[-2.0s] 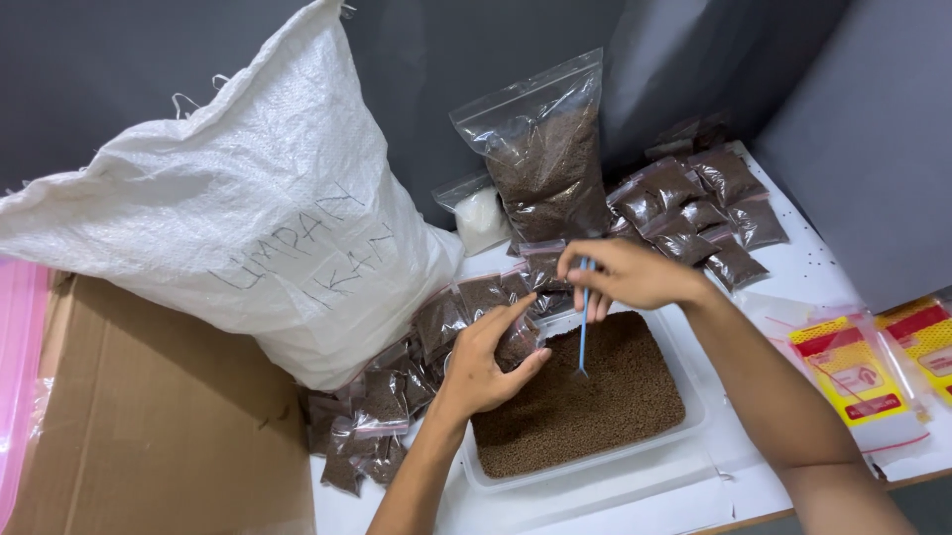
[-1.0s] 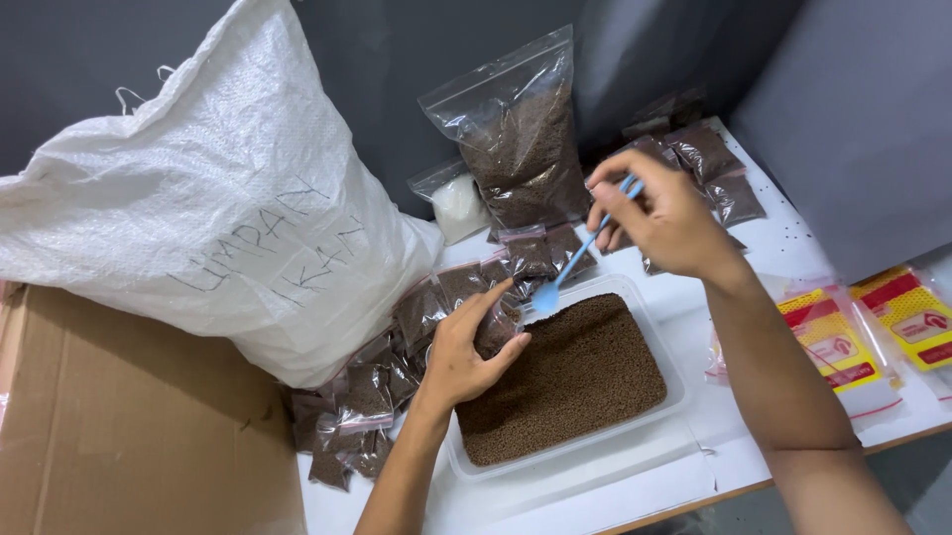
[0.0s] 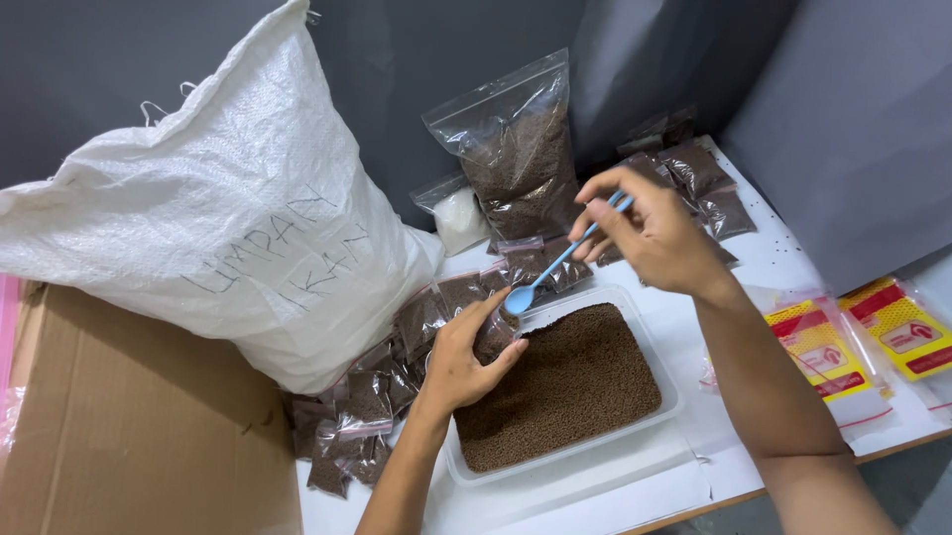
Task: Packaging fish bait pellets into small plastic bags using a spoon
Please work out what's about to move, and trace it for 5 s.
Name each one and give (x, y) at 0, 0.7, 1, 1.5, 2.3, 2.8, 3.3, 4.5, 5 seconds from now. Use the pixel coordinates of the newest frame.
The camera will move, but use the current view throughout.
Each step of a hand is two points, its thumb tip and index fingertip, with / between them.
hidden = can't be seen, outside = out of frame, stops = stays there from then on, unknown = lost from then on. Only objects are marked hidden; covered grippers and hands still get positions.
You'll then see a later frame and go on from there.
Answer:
blue plastic spoon: (568, 251) (553, 321) (557, 310) (548, 341) (568, 312) (573, 316) (610, 272) (562, 306) (570, 289)
small zip bag of brown pellets: (495, 333) (485, 329) (485, 329) (486, 328) (475, 324) (479, 325) (486, 330) stops
left hand: (526, 343)/(512, 288) (512, 335)/(499, 282) (512, 334)/(499, 283) (512, 333)/(500, 284) (503, 326)/(489, 277) (504, 328)/(492, 279) (510, 336)/(503, 285) (516, 339)/(505, 285) (516, 345)/(506, 286)
right hand: (589, 205)/(578, 198) (552, 289)/(525, 270) (556, 289)/(529, 270) (543, 327)/(519, 319) (574, 294)/(549, 284) (577, 290)/(551, 279) (611, 242)/(596, 244) (566, 283)/(547, 279) (568, 258)/(549, 237)

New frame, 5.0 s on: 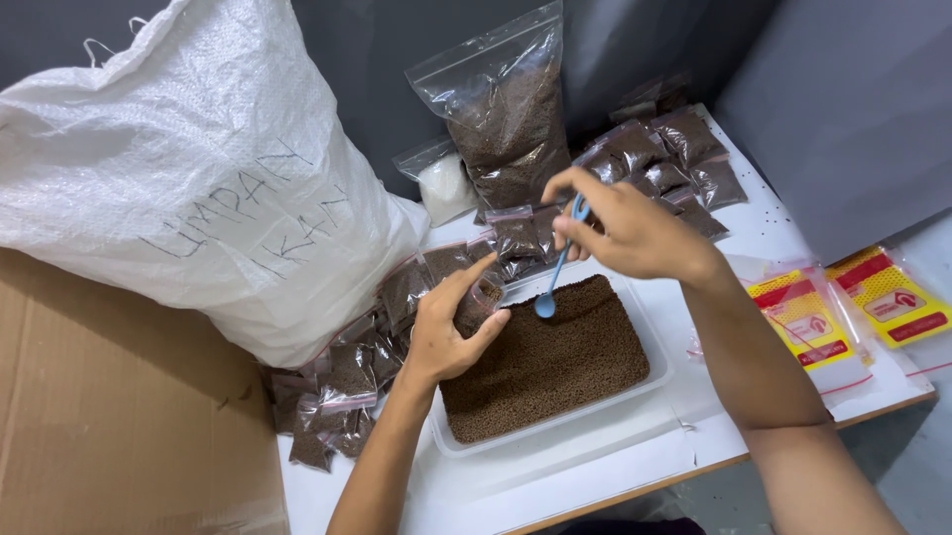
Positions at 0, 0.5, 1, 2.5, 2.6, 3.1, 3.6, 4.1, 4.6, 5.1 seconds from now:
blue plastic spoon: (564, 256) (562, 267) (574, 223) (554, 279) (561, 268) (578, 212) (551, 236) (592, 208) (562, 291) (576, 215)
left hand: (507, 314)/(497, 252) (514, 320)/(503, 266) (517, 328)/(507, 271) (493, 310)/(488, 264) (501, 312)/(489, 263) (511, 318)/(494, 267) (513, 317)/(493, 261) (486, 299)/(474, 254) (507, 311)/(458, 258) (510, 317)/(471, 271)
right hand: (563, 223)/(544, 201) (555, 213)/(541, 203) (589, 163)/(581, 137) (544, 236)/(528, 221) (552, 218)/(541, 205) (598, 151)/(598, 123) (571, 201)/(560, 176) (616, 131)/(618, 120) (544, 255)/(529, 247) (587, 163)/(589, 137)

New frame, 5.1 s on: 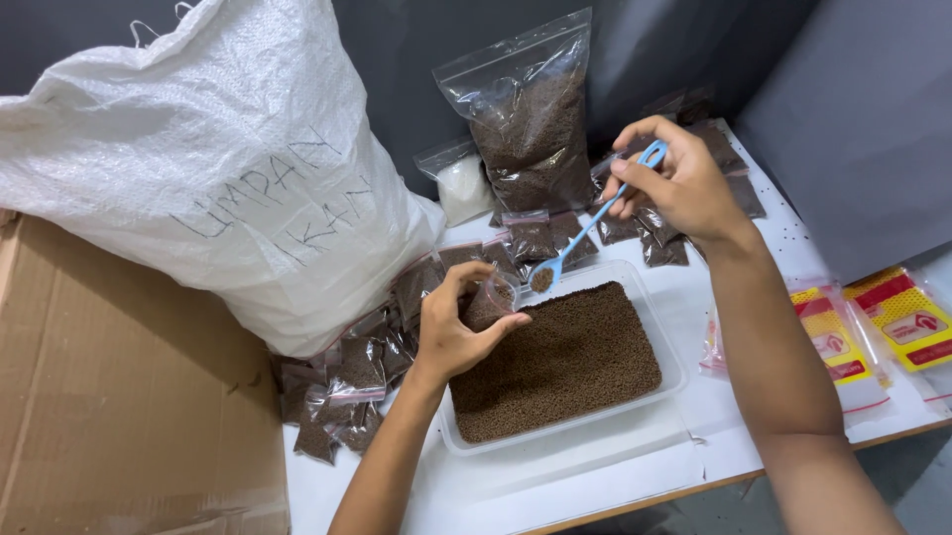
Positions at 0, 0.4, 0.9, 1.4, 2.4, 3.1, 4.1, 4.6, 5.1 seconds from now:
blue plastic spoon: (597, 217) (579, 223) (575, 296) (586, 247) (579, 277) (579, 221) (577, 269) (573, 229) (597, 242)
left hand: (527, 315)/(490, 268) (526, 313)/(487, 260) (516, 299)/(472, 250) (516, 310)/(487, 268) (513, 302)/(492, 265) (520, 313)/(508, 260) (511, 307)/(500, 236) (531, 317)/(509, 243) (526, 314)/(505, 273)
right hand: (611, 166)/(613, 140) (599, 212)/(603, 167) (574, 269)/(546, 247) (598, 198)/(582, 175) (578, 232)/(563, 226) (607, 175)/(598, 147) (579, 220)/(562, 209) (594, 188)/(585, 159) (608, 190)/(595, 171)

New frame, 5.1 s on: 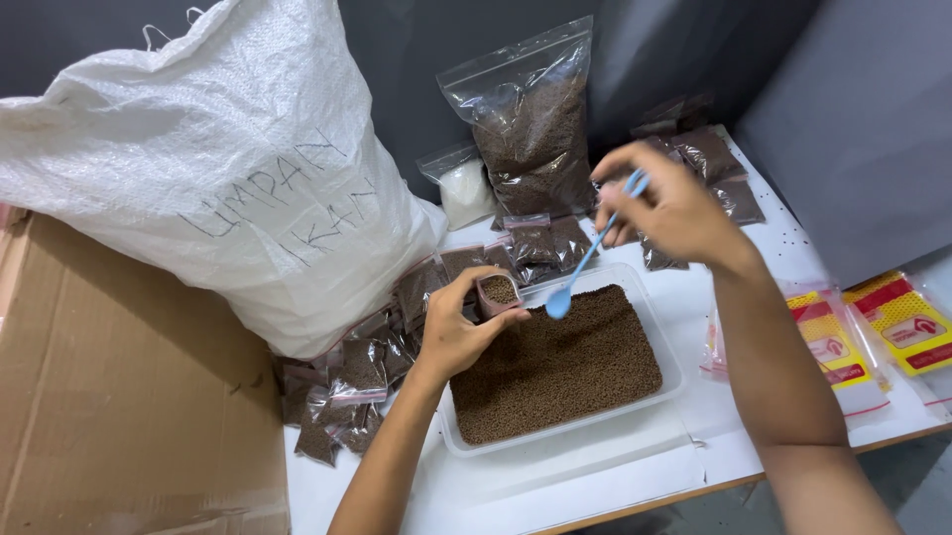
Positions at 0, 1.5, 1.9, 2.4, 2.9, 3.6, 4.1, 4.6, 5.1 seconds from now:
blue plastic spoon: (597, 244) (598, 298) stops
small zip bag of brown pellets: (495, 297) (485, 285) (481, 281) (490, 291) (502, 304) (504, 299) (502, 303) stops
left hand: (527, 315)/(506, 274) (509, 296)/(495, 261) (487, 279)/(486, 244) (486, 276)/(484, 272) (497, 284)/(493, 284) (491, 280)/(489, 269) (496, 285)/(493, 277) (500, 292)/(480, 268) (495, 288)/(481, 270)
right hand: (608, 193)/(595, 175) (509, 256)/(503, 268) (508, 250)/(498, 259) (503, 268)/(503, 270) (509, 280)/(504, 284) (516, 275)/(517, 279) (514, 281)/(513, 286) stops

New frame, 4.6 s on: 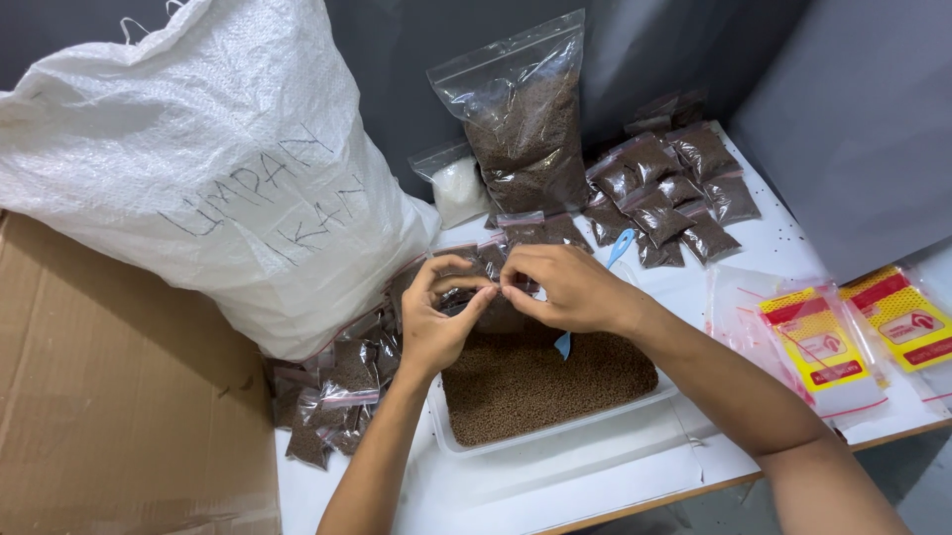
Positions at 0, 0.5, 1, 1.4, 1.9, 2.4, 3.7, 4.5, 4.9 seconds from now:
small zip bag of brown pellets: (497, 308) (496, 308) (498, 311) (499, 316) (503, 322) (502, 321) (485, 299) (467, 263) (479, 270)
left hand: (493, 289)/(473, 265) (488, 285)/(473, 267) (495, 290)/(476, 266) (498, 291)/(476, 280) (498, 291)/(470, 284) (501, 292)/(472, 285) (473, 272)/(451, 256) (486, 289)/(452, 247) (494, 287)/(473, 250)
right hand: (509, 286)/(508, 289) (509, 284)/(511, 288) (509, 290)/(509, 295) (504, 292)/(507, 297) (506, 303)/(521, 312) (508, 309)/(525, 316) (510, 284)/(504, 294) (510, 250)/(504, 241) (505, 253)/(505, 248)

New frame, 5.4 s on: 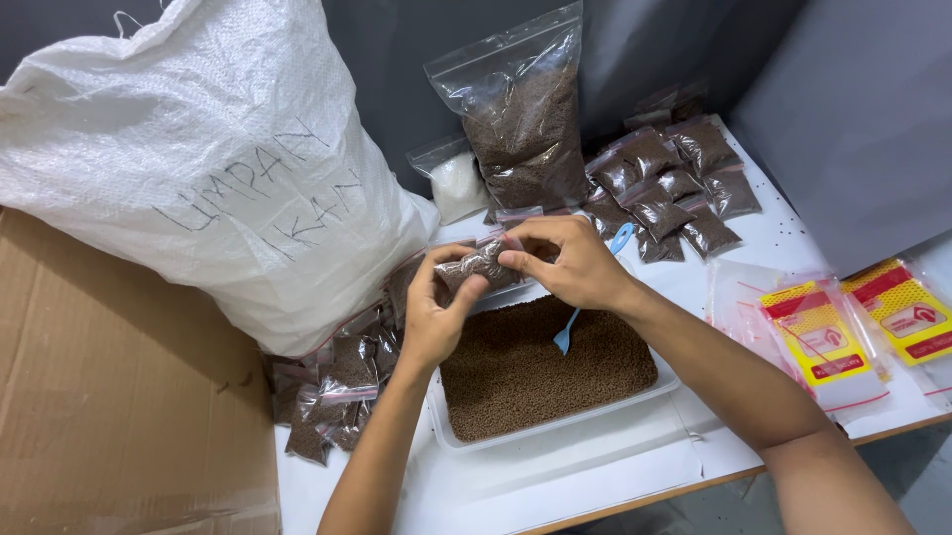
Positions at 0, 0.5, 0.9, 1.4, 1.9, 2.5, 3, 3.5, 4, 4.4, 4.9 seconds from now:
small zip bag of brown pellets: (478, 267) (484, 272) (483, 279) (488, 274) (488, 268) (485, 262) (484, 258) (480, 250) (483, 252) (489, 245) (559, 170)
left hand: (484, 278)/(471, 252) (508, 299)/(466, 240) (508, 298)/(472, 247) (471, 267)/(477, 256) (501, 290)/(478, 241) (501, 295)/(469, 237) (498, 295)/(462, 224) (477, 273)/(447, 216) (480, 271)/(461, 236) (484, 278)/(457, 242) (470, 265)/(458, 241)
right hand: (506, 249)/(500, 243) (502, 259)/(499, 249) (493, 267)/(487, 254) (492, 274)/(483, 254) (498, 255)/(492, 230) (502, 265)/(498, 216) (499, 268)/(496, 215) (500, 268)/(496, 212) (507, 239)/(500, 228) (510, 235)/(509, 199) (581, 159)/(579, 130)

